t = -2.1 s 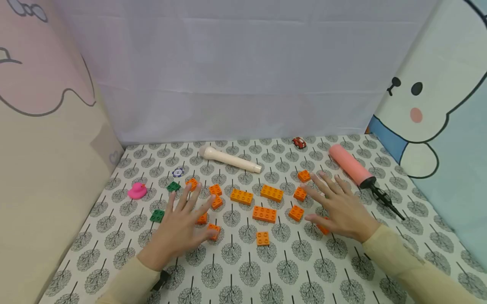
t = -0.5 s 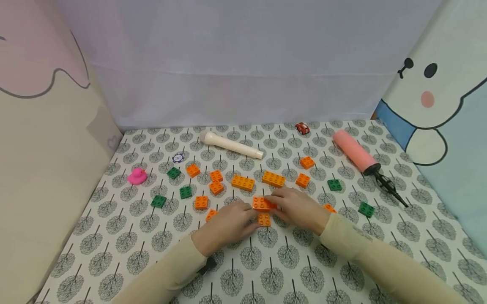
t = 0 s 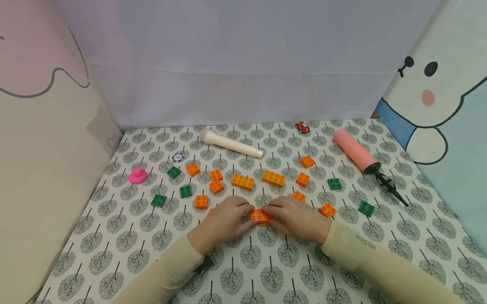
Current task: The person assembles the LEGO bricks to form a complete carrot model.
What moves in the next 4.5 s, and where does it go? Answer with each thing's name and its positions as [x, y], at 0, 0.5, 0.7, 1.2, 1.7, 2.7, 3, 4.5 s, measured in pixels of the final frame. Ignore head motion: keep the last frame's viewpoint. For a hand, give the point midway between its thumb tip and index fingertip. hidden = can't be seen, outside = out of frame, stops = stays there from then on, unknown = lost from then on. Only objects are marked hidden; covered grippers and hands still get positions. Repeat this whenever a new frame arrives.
long light orange brick: [273, 178] [273, 178] [273, 178] [273, 178] [273, 178] [273, 178] [278, 200] [275, 214]
right hand: [263, 216] [265, 217] [265, 217] [264, 218] [267, 192] [271, 181] [277, 201] [275, 215]

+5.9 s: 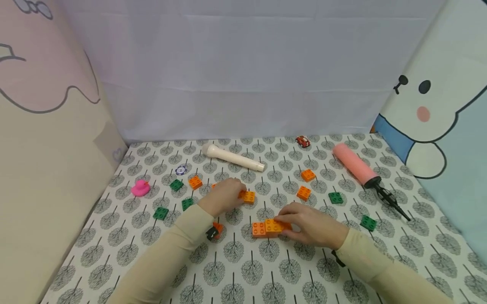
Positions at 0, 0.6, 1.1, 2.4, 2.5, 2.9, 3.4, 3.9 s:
long light orange brick: [246, 197] [250, 216] [252, 224] stops
orange square brick: [325, 224] [325, 224] [325, 224] [325, 224] [325, 224] [329, 224] [325, 222] [292, 220]
left hand: [243, 198] [250, 217] [252, 225] stops
right hand: [276, 227] [276, 226] [276, 226] [303, 216] [309, 219] [323, 224] [321, 222] [292, 220]

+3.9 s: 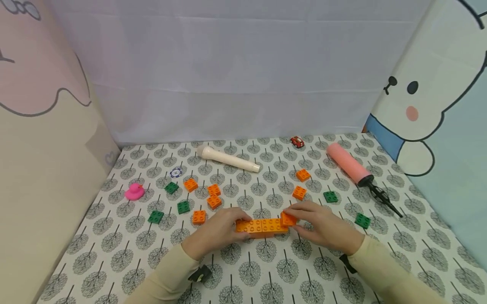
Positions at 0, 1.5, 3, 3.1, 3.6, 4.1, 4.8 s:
orange square brick: [295, 211] [295, 211] [293, 206] [290, 204] [269, 217] [269, 222] [268, 223]
right hand: [288, 220] [277, 221] [290, 207] [289, 205] [269, 217] [267, 221] [266, 223]

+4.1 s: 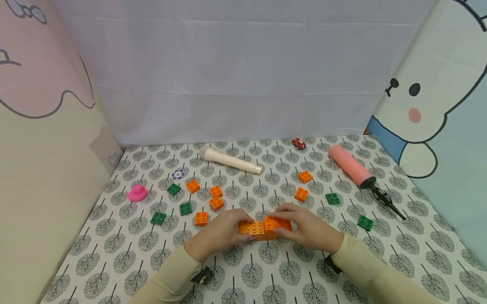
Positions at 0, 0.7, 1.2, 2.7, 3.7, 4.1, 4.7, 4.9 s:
orange square brick: hidden hidden hidden [246, 219] [257, 225] stops
left hand: [253, 231] [253, 231] [253, 231] [248, 221] [260, 226] [260, 226] [231, 223] [209, 220]

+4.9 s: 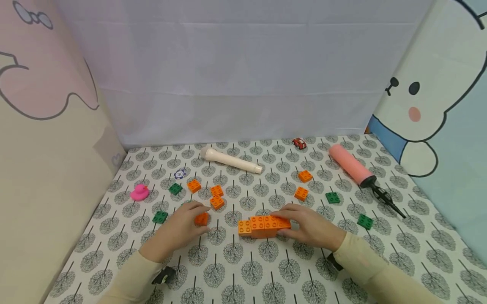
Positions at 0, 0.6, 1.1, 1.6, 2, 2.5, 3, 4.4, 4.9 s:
orange square brick: [202, 219] [203, 220] [234, 216] [244, 223] stops
orange square brick: [301, 193] [301, 193] [301, 193] [301, 193] [301, 193] [301, 193] hidden [280, 215] [280, 219]
left hand: [210, 219] [205, 221] [236, 218] [245, 222] [247, 225] stops
right hand: [273, 223] [273, 223] [273, 223] [273, 223] [273, 223] [273, 223] [283, 200] [278, 215] [276, 219]

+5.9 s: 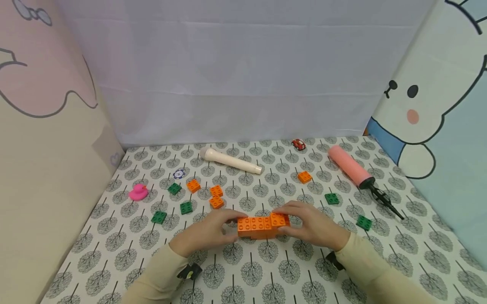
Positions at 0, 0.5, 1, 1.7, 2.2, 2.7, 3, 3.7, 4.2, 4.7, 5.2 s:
orange square brick: [216, 203] [217, 203] [217, 202] [261, 216] [265, 220] stops
orange square brick: [216, 192] [216, 192] [216, 192] [216, 192] [216, 192] [216, 192] [216, 192] [217, 191] [219, 193] [238, 206] [249, 221]
left hand: [241, 227] [218, 202] [216, 202] [259, 217] [264, 220] [263, 221] [264, 221] [217, 191] [218, 192] [238, 208] [248, 223]

